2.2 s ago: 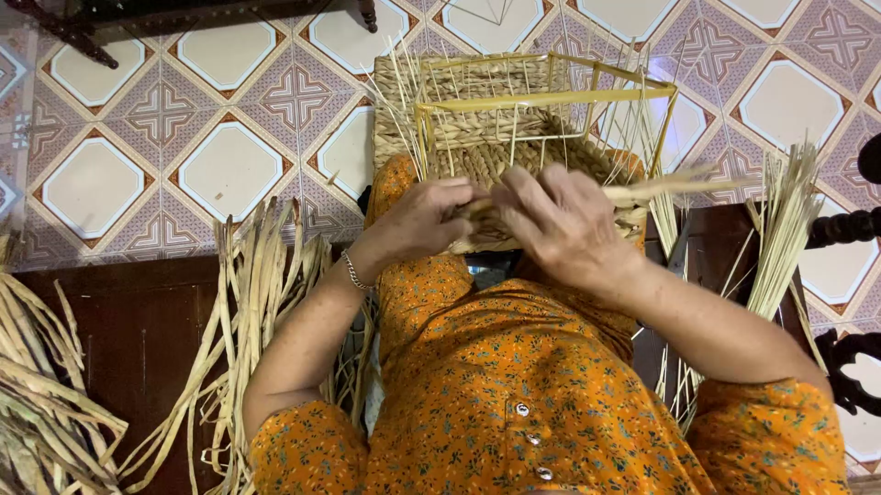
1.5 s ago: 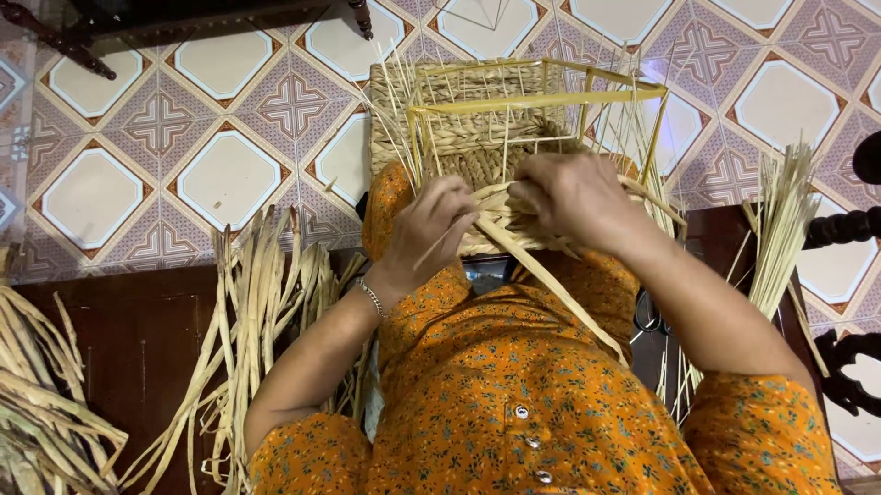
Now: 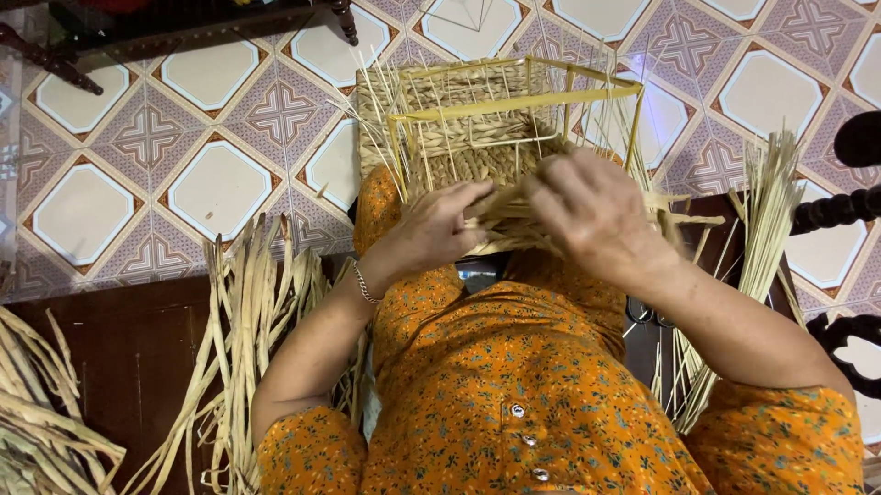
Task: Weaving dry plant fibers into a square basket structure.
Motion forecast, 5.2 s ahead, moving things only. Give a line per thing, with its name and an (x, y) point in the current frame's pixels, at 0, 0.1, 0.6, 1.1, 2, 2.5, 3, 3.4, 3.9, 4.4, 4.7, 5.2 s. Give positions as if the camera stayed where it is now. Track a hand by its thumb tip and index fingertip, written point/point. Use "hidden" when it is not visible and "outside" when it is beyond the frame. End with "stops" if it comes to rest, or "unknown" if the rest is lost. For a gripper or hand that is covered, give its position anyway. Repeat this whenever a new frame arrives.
partly woven basket with yellow wire frame: (507, 165) (506, 167) (504, 167) (502, 164) (492, 163) (495, 165) (491, 162) (492, 162) (491, 163) stops
left hand: (483, 235)/(493, 193) (492, 240)/(478, 224) (477, 206)/(496, 187) (488, 209)/(480, 207) (487, 189)/(493, 188) (507, 211)/(498, 218) (489, 201)/(491, 187) (486, 201)/(490, 184) (487, 190)/(483, 185) (483, 231)/(477, 235) (482, 216)/(493, 196) (495, 209)/(489, 210)
right hand: (523, 208)/(532, 183) (510, 203)/(529, 182) (540, 171)/(556, 189) (514, 191)/(542, 182) (547, 228)/(553, 210) (565, 202)/(573, 185) (545, 219)/(567, 208) (542, 233)/(550, 221) (512, 203)/(514, 194) (496, 185)/(480, 165) (516, 182)/(500, 166) (503, 181)/(502, 166)

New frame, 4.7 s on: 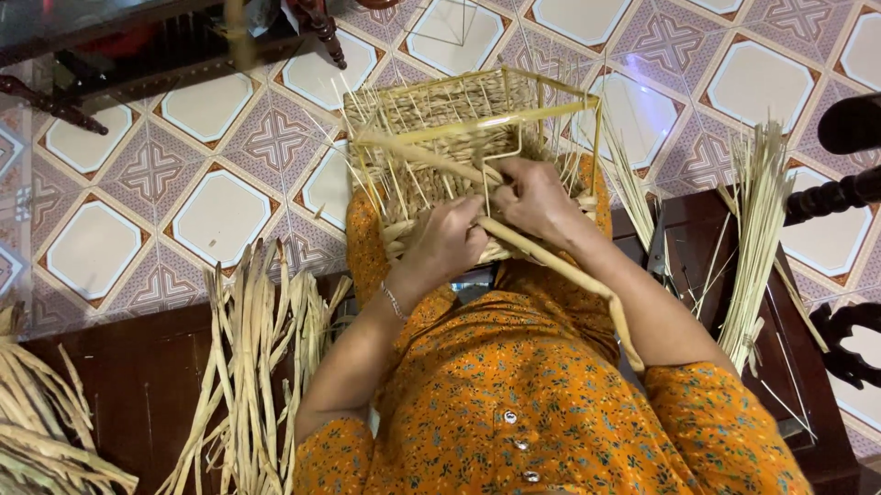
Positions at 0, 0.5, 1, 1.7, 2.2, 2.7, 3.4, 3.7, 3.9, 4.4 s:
partly woven basket with yellow wire frame: (476, 168) (473, 169) (472, 170) (469, 167) (463, 167) stops
left hand: (473, 224)/(483, 203) (486, 216)/(480, 217) (491, 206)/(479, 212) (481, 190)/(477, 199) (475, 190)/(470, 189) (471, 193)/(455, 175) (487, 206)/(503, 194) (511, 242)/(497, 225) (497, 209)/(502, 186) (496, 188)/(492, 193)
right hand: (505, 188)/(489, 173) (492, 188)/(490, 174) (543, 205)/(527, 174) (529, 223)/(530, 207) (575, 255)/(568, 214) (777, 209)/(758, 214) (593, 216)/(582, 203) (574, 159)/(570, 153) (576, 171)/(581, 161) (547, 215)/(570, 221)

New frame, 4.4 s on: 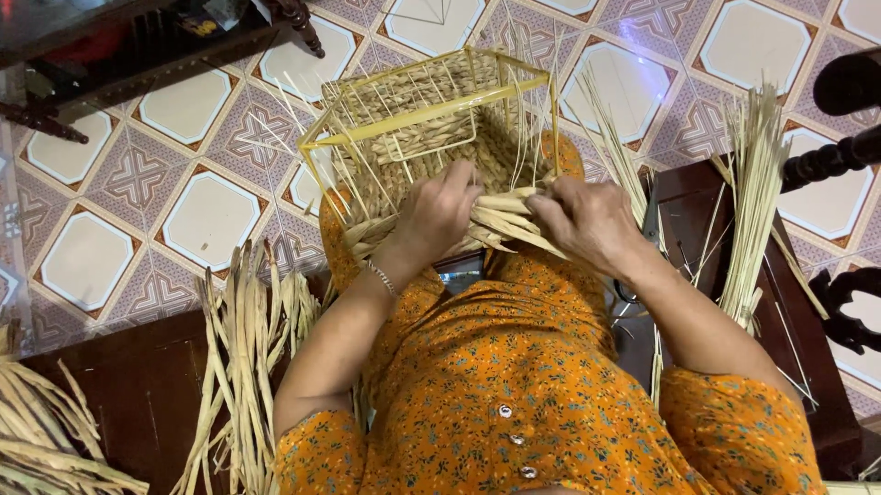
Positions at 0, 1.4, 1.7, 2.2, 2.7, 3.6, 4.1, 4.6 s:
partly woven basket with yellow wire frame: (438, 159) (434, 168) (431, 167) (430, 162) (430, 165) (421, 168) stops
left hand: (477, 180)/(474, 185) (514, 233)/(501, 217) (505, 206)/(496, 207) (494, 213)/(480, 219) (499, 167)/(488, 175) (504, 190)/(516, 158) (532, 190)/(527, 191) (515, 193)/(507, 204)
right hand: (531, 204)/(555, 208) (533, 192)/(534, 172) (541, 180)/(546, 185) (518, 191)/(549, 184) (531, 217)/(554, 184) (562, 182)/(589, 167) (563, 167)/(576, 169) (532, 184)/(566, 180)

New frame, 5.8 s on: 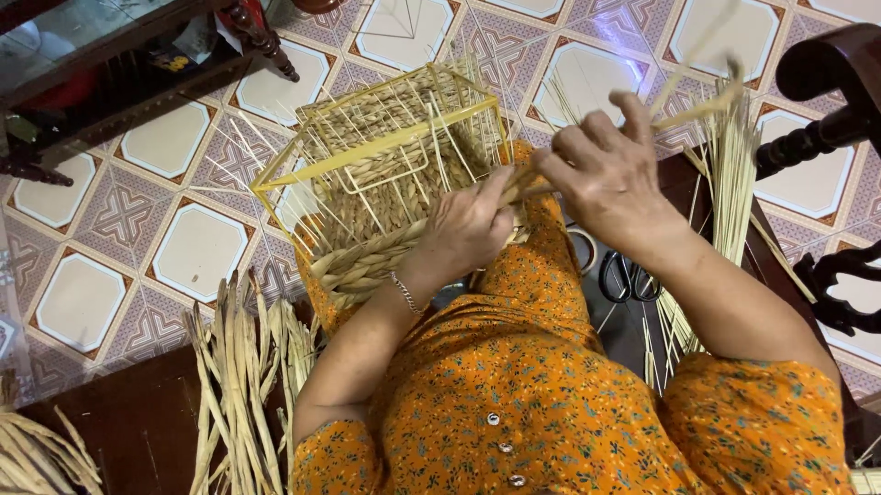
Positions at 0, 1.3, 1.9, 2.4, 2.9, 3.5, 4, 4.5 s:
partly woven basket with yellow wire frame: (390, 182) (396, 190) (386, 189) (292, 163) (302, 184) (375, 156) (411, 173) (409, 165)
left hand: (501, 203)/(509, 167) (523, 181)/(500, 200) (508, 179)/(495, 196) (311, 138)/(303, 160) (184, 207)/(170, 195) (244, 213)/(240, 206) (294, 230)/(271, 213) (312, 249)/(290, 212)
right hand: (532, 172)/(541, 156) (534, 160)/(522, 163) (577, 161)/(572, 160) (561, 96)/(536, 108) (448, 132)/(457, 136) (537, 88)/(521, 84) (534, 127)/(536, 114) (397, 263)/(387, 247)

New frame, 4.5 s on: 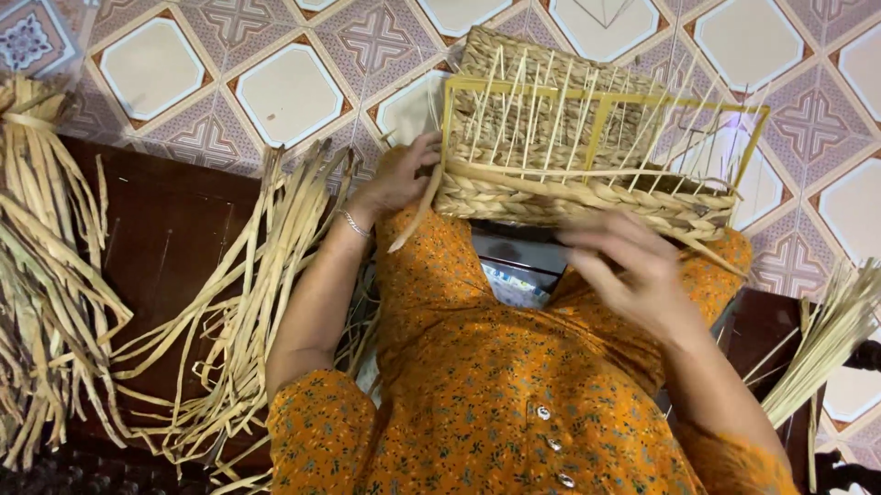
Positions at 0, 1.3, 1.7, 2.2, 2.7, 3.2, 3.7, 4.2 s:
partly woven basket with yellow wire frame: (592, 168) (591, 163) (591, 164) (589, 157) (583, 160) (576, 160) (595, 164) (595, 162)
long dried plant fiber strand: hidden hidden hidden hidden hidden (296, 203) (450, 214) (610, 204)
left hand: (444, 180)/(445, 133) (458, 161)/(455, 156) (473, 169)/(466, 167) (472, 152)/(464, 139) (290, 209)/(288, 205) (300, 209)/(288, 204) (417, 246)/(406, 245) (480, 148)/(482, 139)
right hand: (565, 259)/(565, 238) (474, 172)/(474, 171) (492, 167)/(521, 169) (498, 182)/(521, 189) (502, 179)/(528, 183) (497, 176)/(518, 166) (526, 132)/(516, 142) (813, 80)/(798, 74)

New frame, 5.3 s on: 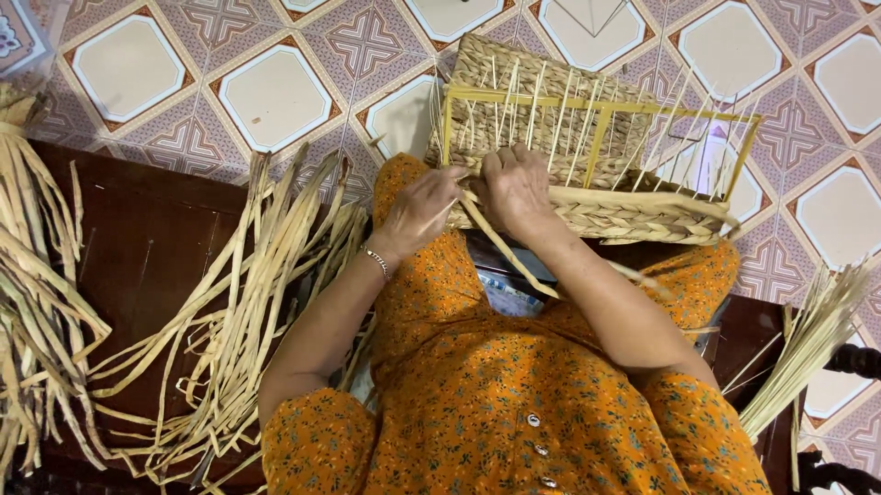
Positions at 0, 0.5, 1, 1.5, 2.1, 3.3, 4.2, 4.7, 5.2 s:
long dried plant fiber strand: (606, 198) (605, 202) (622, 228) (593, 238) (605, 252) (648, 179) (642, 220) (654, 220) (662, 250)
left hand: (454, 187)/(453, 185) (465, 165)/(476, 141) (471, 178)/(486, 176) (495, 220)/(487, 198) (481, 186)/(475, 186) (507, 227)/(488, 202) (504, 173)/(498, 166) (501, 168)/(501, 181) (528, 213)/(502, 206)
right hand: (472, 178)/(492, 174) (483, 204)/(506, 196) (504, 207)/(515, 207) (523, 180)/(527, 181) (501, 186)/(528, 182) (539, 168)/(553, 178) (517, 193)/(544, 204) (546, 234)/(543, 209) (542, 191)/(571, 168)

